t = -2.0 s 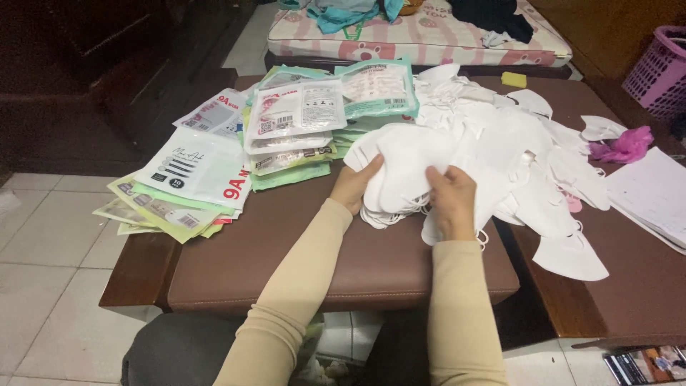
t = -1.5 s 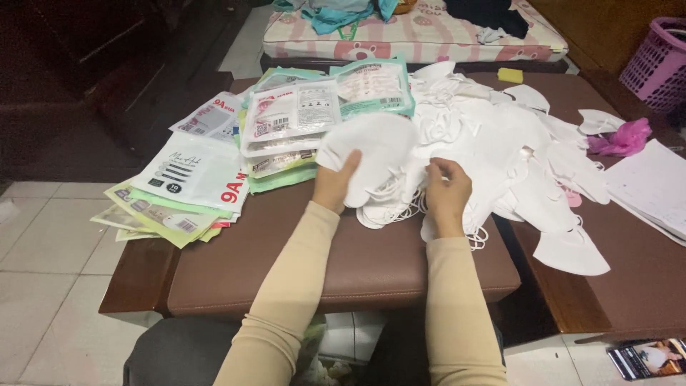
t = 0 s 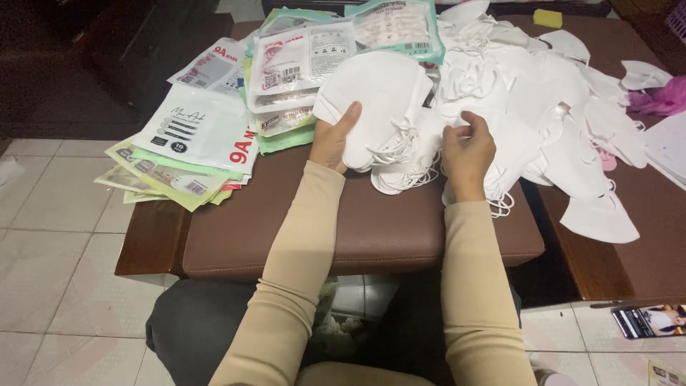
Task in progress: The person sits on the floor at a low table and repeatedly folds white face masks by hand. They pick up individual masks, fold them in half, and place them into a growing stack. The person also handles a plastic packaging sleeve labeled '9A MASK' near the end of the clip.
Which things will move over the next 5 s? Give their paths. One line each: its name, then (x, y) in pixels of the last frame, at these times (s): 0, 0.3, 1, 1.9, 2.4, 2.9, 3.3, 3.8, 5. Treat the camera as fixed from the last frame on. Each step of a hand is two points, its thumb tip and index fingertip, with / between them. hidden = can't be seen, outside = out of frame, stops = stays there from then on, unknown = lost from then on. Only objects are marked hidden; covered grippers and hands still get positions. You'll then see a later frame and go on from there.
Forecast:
stack of white folded masks: (372, 107) (375, 109) (390, 129) (407, 122) (370, 94) (370, 105) (388, 127) (381, 117) (392, 129)
white face mask: (420, 148) (424, 140) (405, 125) (412, 114) hidden hidden hidden hidden hidden
white face mask: hidden hidden hidden hidden (409, 149) (475, 99) (397, 124) hidden hidden
white face mask: hidden hidden hidden hidden hidden (404, 158) (423, 143) (447, 124) hidden
left hand: (366, 98)/(351, 83) (368, 100)/(353, 84) (384, 104)/(381, 97) (409, 139)/(414, 124) (350, 104)/(349, 88) (359, 100)/(364, 98) (384, 115)/(379, 113) (374, 109)/(367, 109) (379, 102)/(386, 118)
right hand: (450, 130)/(464, 114) (431, 140)/(449, 120) (426, 126)/(451, 109) (419, 121)/(447, 102) (413, 149)/(442, 123) (510, 114)/(514, 109) (440, 119)/(439, 120) (473, 122)/(475, 118) (449, 120)/(454, 118)

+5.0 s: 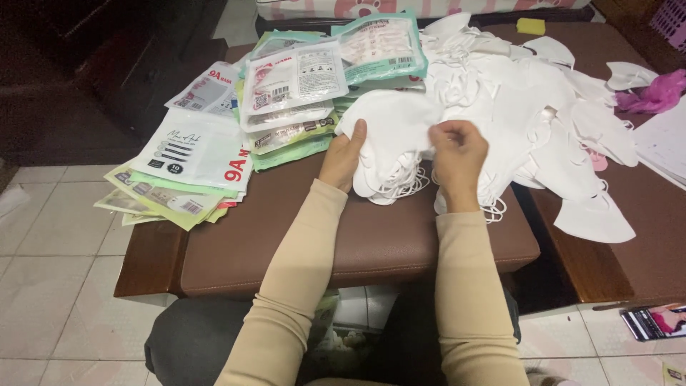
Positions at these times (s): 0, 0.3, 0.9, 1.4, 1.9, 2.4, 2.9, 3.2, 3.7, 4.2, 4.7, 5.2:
stack of white folded masks: (381, 142) (380, 136) (349, 112) (364, 124) (387, 142) (377, 128) (353, 121) (362, 134) (363, 126) (349, 114) (365, 136) (356, 113)
white face mask: (402, 124) (449, 100) hidden hidden hidden hidden hidden hidden hidden hidden hidden hidden
white face mask: hidden hidden (394, 163) (407, 165) (400, 134) hidden hidden hidden hidden hidden hidden hidden
white face mask: hidden hidden hidden hidden hidden (405, 164) (457, 150) (402, 129) hidden hidden hidden hidden
white face mask: hidden hidden hidden hidden hidden hidden hidden hidden (390, 173) (392, 163) (415, 115) hidden
left hand: (365, 117)/(374, 131) (355, 112)/(368, 127) (329, 103)/(337, 92) (348, 114)/(351, 107) (378, 127)/(375, 117) (367, 114)/(371, 99) (344, 115)/(336, 104) (364, 126)/(355, 117) (350, 115)/(346, 109) (330, 104)/(332, 96) (364, 116)/(360, 116) (344, 109)/(337, 94)
right hand: (436, 130)/(441, 128) (482, 111)/(481, 118) (395, 155)/(418, 143) (427, 154)/(429, 150) (421, 136)/(424, 129) (399, 172)/(407, 159) (462, 128)/(465, 123) (407, 135)/(413, 130) (417, 124)/(418, 118) (415, 148)/(416, 143) (443, 127)/(447, 125) (394, 162)/(416, 144)

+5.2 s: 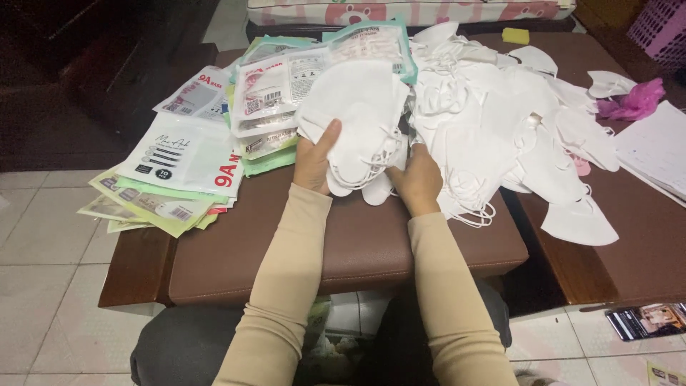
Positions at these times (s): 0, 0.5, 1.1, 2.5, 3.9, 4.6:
stack of white folded masks: (354, 120) (370, 131) (384, 141) (359, 130) (369, 139) (374, 143)
white face mask: (384, 180) (445, 141) (410, 127) hidden hidden hidden
white face mask: hidden hidden hidden hidden (400, 124) (385, 133)
left hand: (341, 116)/(334, 102) (365, 129)/(357, 119) (386, 135)/(353, 119) (358, 128)/(344, 122) (360, 138)/(313, 96) (341, 117)/(359, 123)
right hand: (390, 168)/(411, 151) (473, 136)/(476, 135) (441, 132)/(440, 131) (454, 127)/(462, 128) (415, 133)/(418, 135) (408, 144)/(412, 144)

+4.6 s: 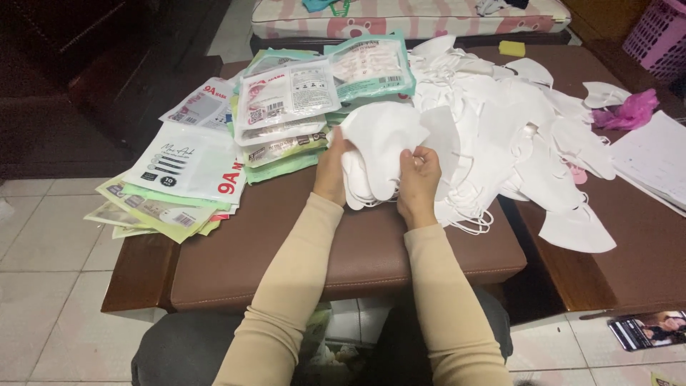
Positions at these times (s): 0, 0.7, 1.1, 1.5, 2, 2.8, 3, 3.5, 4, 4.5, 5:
stack of white folded masks: (375, 152) (363, 145) (374, 155) (345, 129) (342, 133) (366, 158) (369, 159) (373, 150) (378, 152) stops
white face mask: hidden (465, 123) (398, 140) hidden hidden hidden hidden hidden hidden hidden hidden
white face mask: hidden hidden hidden (388, 169) (385, 170) (383, 152) (378, 154) hidden hidden hidden hidden
white face mask: hidden hidden hidden hidden hidden hidden (494, 145) (494, 145) (494, 145) (495, 144) (478, 155)
left hand: (343, 127)/(360, 133) (352, 139)/(345, 138) (352, 129)/(368, 141) (318, 122)/(315, 112) (318, 122)/(321, 114) (350, 127)/(360, 143) (361, 129)/(363, 134) (365, 137)/(358, 138) (370, 139)/(363, 140) (377, 141)/(368, 144) (380, 144)/(359, 141)
right hand: (409, 154)/(412, 153) (477, 143)/(485, 137) (417, 148)/(423, 149) (414, 153)/(422, 151) (389, 172)/(392, 169) (415, 157)/(417, 153) (399, 161)/(401, 158) (477, 160)/(514, 143) (482, 164)/(508, 153) (482, 166)/(510, 152) (513, 132)/(517, 127)

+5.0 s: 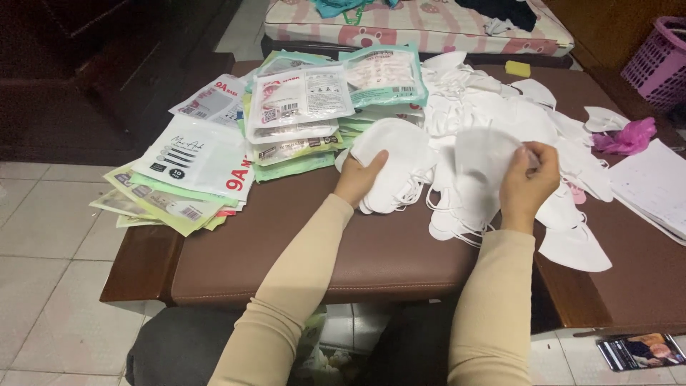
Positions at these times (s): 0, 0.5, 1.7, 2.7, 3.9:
stack of white folded masks: (390, 163) (386, 158) (380, 163) (387, 168) (355, 145)
white face mask: (486, 169) (395, 159) hidden hidden hidden
left hand: (392, 152)/(370, 147) (396, 146)/(382, 143) (381, 143)/(371, 149) (387, 162)/(375, 148) (352, 139)/(352, 128)
right hand: (522, 150)/(525, 145) (431, 149)/(433, 145) (444, 148)/(447, 146) (499, 169)/(505, 168) (468, 163)/(479, 158)

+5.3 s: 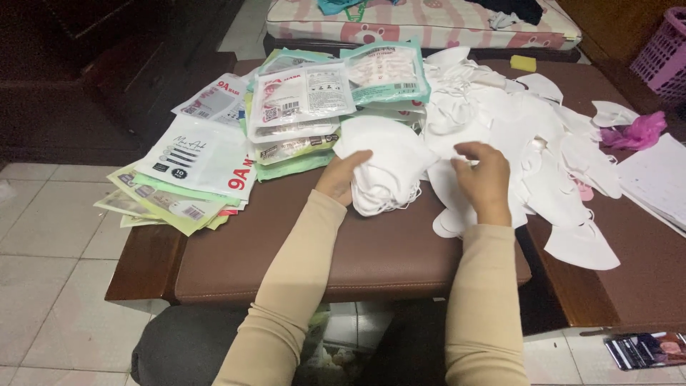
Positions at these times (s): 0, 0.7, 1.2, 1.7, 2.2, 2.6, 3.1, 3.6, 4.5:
stack of white folded masks: (384, 161) (380, 159) (385, 167) (378, 158) (377, 159) (380, 166) (373, 158) (371, 156) (335, 135)
white face mask: (450, 184) (458, 171) (395, 154) hidden hidden hidden hidden hidden hidden
white face mask: hidden hidden hidden (482, 159) (519, 129) (385, 182) hidden hidden hidden
white face mask: hidden hidden hidden hidden hidden hidden (445, 188) (464, 180) hidden
left hand: (376, 153)/(365, 144) (371, 143)/(368, 143) (385, 141)/(375, 133) (378, 152)/(367, 136) (371, 154)/(369, 139) (386, 147)/(381, 140) (369, 145)/(358, 132) (366, 144)/(354, 130) (328, 126)/(344, 121)
right hand: (454, 160)/(457, 147) (472, 158)/(479, 152) (420, 148)/(426, 153) (454, 153)/(502, 139) (542, 137)/(531, 139) (394, 158)/(401, 148) (442, 182)/(433, 157) (468, 154)/(471, 151) (467, 150)/(473, 149)

